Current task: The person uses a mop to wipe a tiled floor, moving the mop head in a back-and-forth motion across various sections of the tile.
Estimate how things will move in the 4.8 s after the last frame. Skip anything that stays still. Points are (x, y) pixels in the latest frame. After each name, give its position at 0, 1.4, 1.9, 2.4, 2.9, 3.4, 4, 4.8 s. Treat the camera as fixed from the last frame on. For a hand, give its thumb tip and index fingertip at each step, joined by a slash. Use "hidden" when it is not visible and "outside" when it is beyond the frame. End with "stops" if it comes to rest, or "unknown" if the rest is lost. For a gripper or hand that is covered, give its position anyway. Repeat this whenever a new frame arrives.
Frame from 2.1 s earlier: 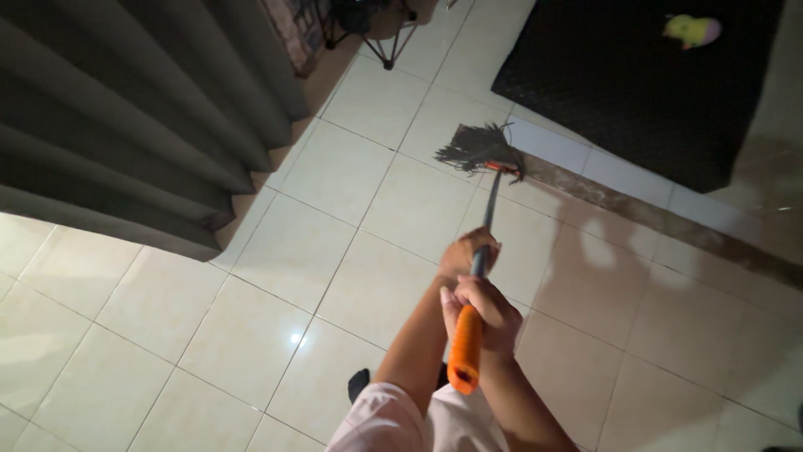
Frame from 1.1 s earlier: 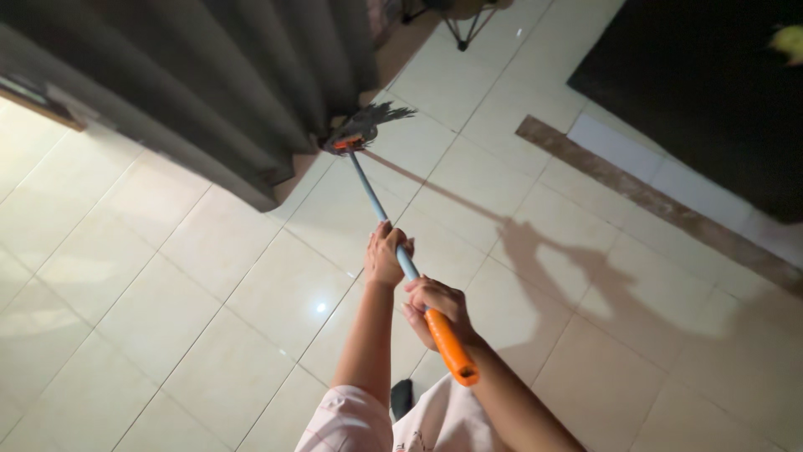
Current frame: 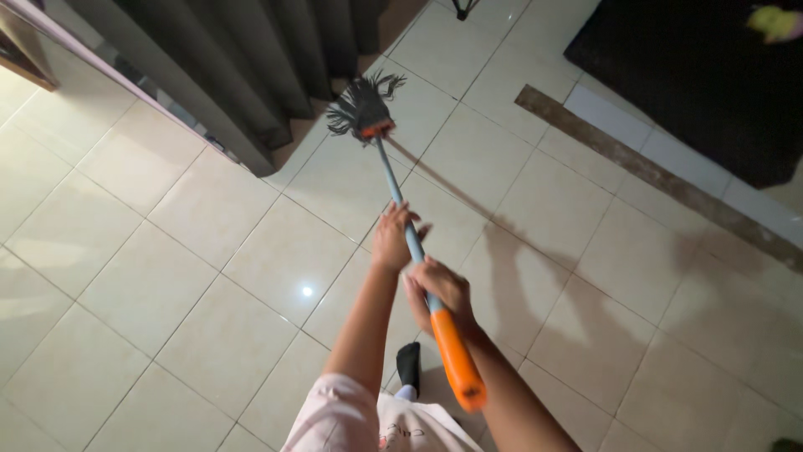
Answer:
string mop with orange grip: (398, 198) (521, 387) (475, 334) outside (418, 374) outside outside outside
left hand: (428, 227)/(416, 220) (533, 395)/(519, 396) (474, 350)/(472, 337) outside (436, 375)/(432, 367) outside outside outside
right hand: (410, 273)/(414, 280) outside (459, 435)/outside outside outside outside outside outside

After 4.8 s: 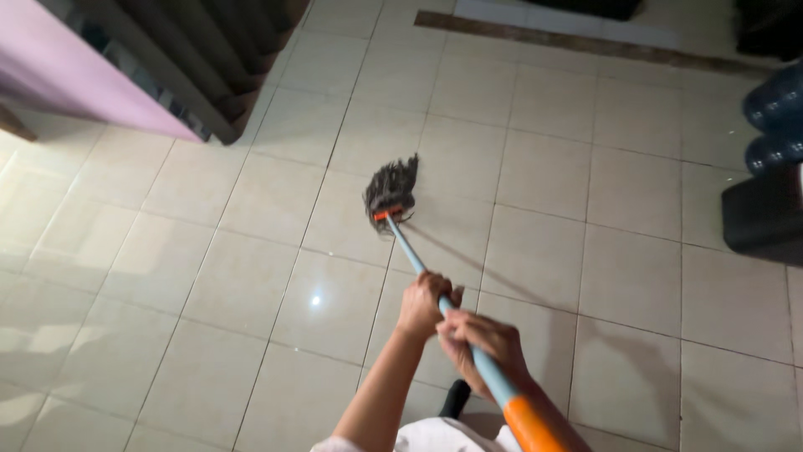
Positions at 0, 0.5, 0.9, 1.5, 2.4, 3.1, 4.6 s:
string mop with orange grip: (418, 265) (324, 263) (265, 283) (390, 264) (562, 324) (397, 258) (218, 260)
left hand: (459, 290)/(449, 297) (364, 282)/(359, 287) (315, 292)/(307, 296) (428, 292)/(423, 275) (556, 349)/(551, 339) (417, 283)/(410, 279) (265, 272)/(260, 272)
right hand: (441, 338)/(456, 339) (324, 332)/(335, 331) (282, 343)/(290, 344) (417, 337)/(419, 325) (511, 418)/(533, 421) (375, 375)/(386, 364) (226, 346)/(228, 333)

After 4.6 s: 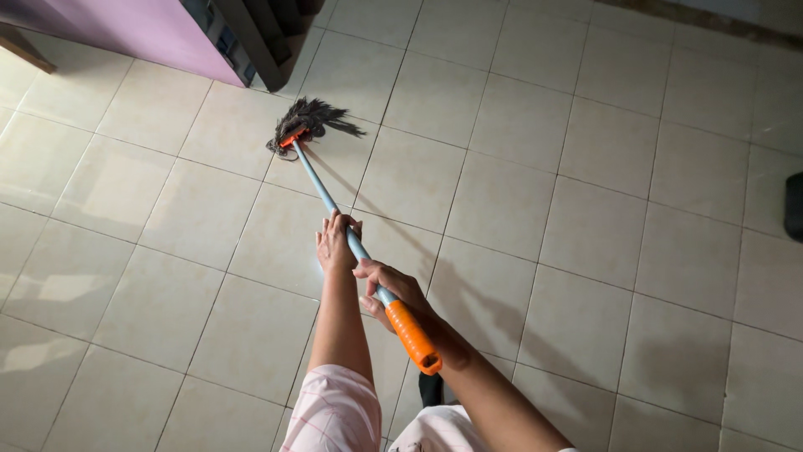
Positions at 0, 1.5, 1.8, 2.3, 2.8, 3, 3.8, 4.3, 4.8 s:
string mop with orange grip: (330, 206) (277, 266) (249, 241) (269, 322) outside (381, 449) (413, 238) (421, 311) outside
left hand: (360, 223)/(353, 224) (328, 286)/(322, 271) (291, 260)/(283, 236) (330, 332)/(317, 334) outside outside/(415, 447) (424, 267)/(424, 243) (440, 336)/(435, 323) outside
right hand: (365, 296)/(369, 282) (308, 353)/(308, 355) (248, 314)/(250, 308) (263, 443)/(263, 434) outside outside (390, 320)/(392, 320) (396, 424)/(402, 418) outside

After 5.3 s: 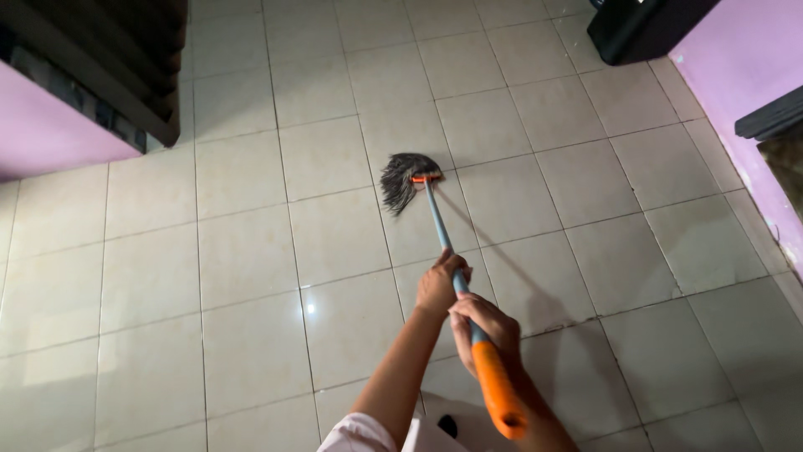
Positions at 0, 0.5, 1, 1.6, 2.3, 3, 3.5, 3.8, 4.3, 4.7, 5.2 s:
string mop with orange grip: (445, 242) (440, 145) (446, 134) (514, 248) (520, 207) (511, 104) (531, 107) (566, 153) (633, 218) (614, 181) (600, 106)
left hand: (470, 271)/(464, 269) (443, 189)/(445, 158) (452, 173)/(450, 163) (555, 285)/(539, 285) (536, 238)/(524, 239) (507, 151)/(508, 140) (542, 159)/(533, 154) (591, 199)/(570, 198) (661, 257)/(641, 262) (623, 218)/(609, 221) (595, 154)/(592, 147)
right hand: (457, 312)/(457, 308) (438, 174)/(440, 167) (442, 170)/(447, 165) (553, 311)/(556, 308) (536, 261)/(541, 257) (511, 131)/(519, 123) (543, 142)/(549, 132) (597, 192)/(600, 189) (702, 267)/(705, 265) (649, 222)/(650, 219) (622, 128)/(628, 121)

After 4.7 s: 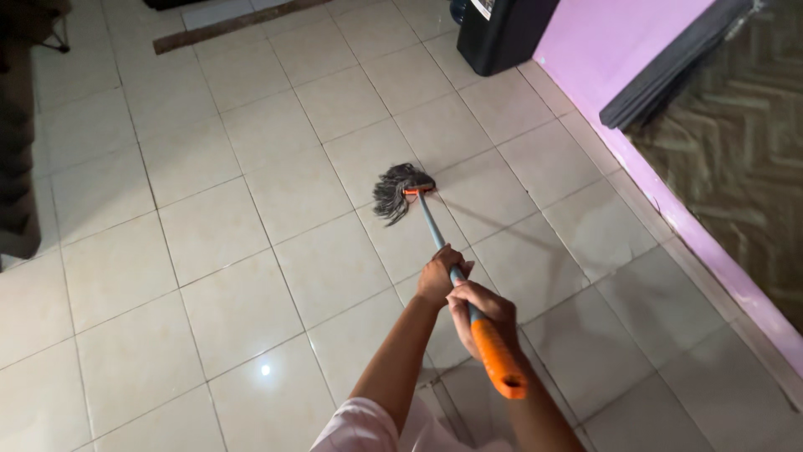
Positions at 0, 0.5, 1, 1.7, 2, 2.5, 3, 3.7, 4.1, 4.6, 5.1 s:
string mop with orange grip: (439, 241) (432, 152) (433, 126) (473, 140) (480, 119) (504, 69) (527, 67) (564, 120) (556, 100) (578, 68) (641, 73)
left hand: (470, 264)/(461, 269) (452, 190)/(448, 184) (447, 166)/(446, 158) (510, 174)/(500, 179) (506, 156)/(498, 157) (513, 108)/(507, 91) (550, 109)/(539, 103) (598, 152)/(585, 159) (563, 139)/(556, 137) (566, 113)/(563, 87) (647, 111)/(633, 108)
right hand: (454, 296)/(455, 293) (437, 184)/(440, 177) (435, 156)/(438, 150) (504, 168)/(504, 163) (498, 145)/(500, 139) (520, 82)/(521, 74) (562, 81)/(565, 78) (620, 132)/(619, 129) (579, 117)/(584, 110) (599, 76)/(602, 72) (680, 95)/(687, 84)

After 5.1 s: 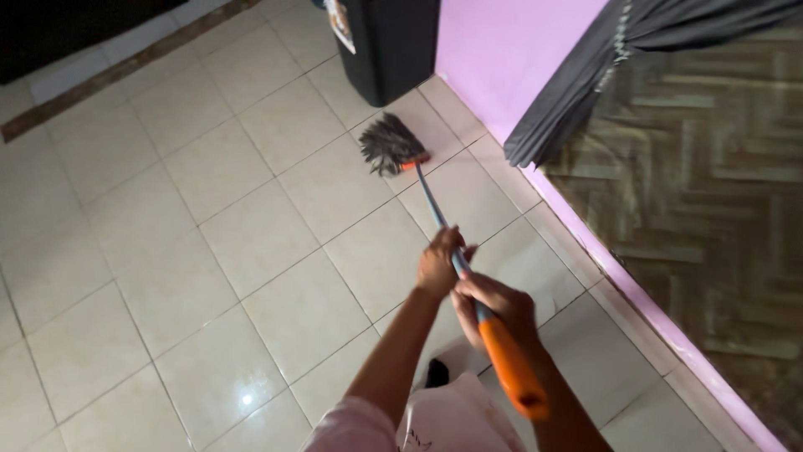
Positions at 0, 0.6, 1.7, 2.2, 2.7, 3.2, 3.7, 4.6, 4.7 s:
string mop with orange grip: (442, 222) (459, 194) (479, 131) (550, 228) (533, 269) (460, 361) (431, 337) (453, 418) outside
left hand: (475, 247)/(462, 240) (479, 227)/(474, 223) (483, 158)/(493, 163) (573, 263)/(558, 256) (560, 293)/(547, 295) (515, 377)/(498, 379) (472, 347)/(464, 347) (498, 423)/(477, 419) outside
right hand: (457, 295)/(462, 281) (464, 259)/(466, 252) (488, 174)/(493, 169) (572, 296)/(578, 289) (565, 356)/(571, 353) outside (470, 447)/(465, 440) outside outside

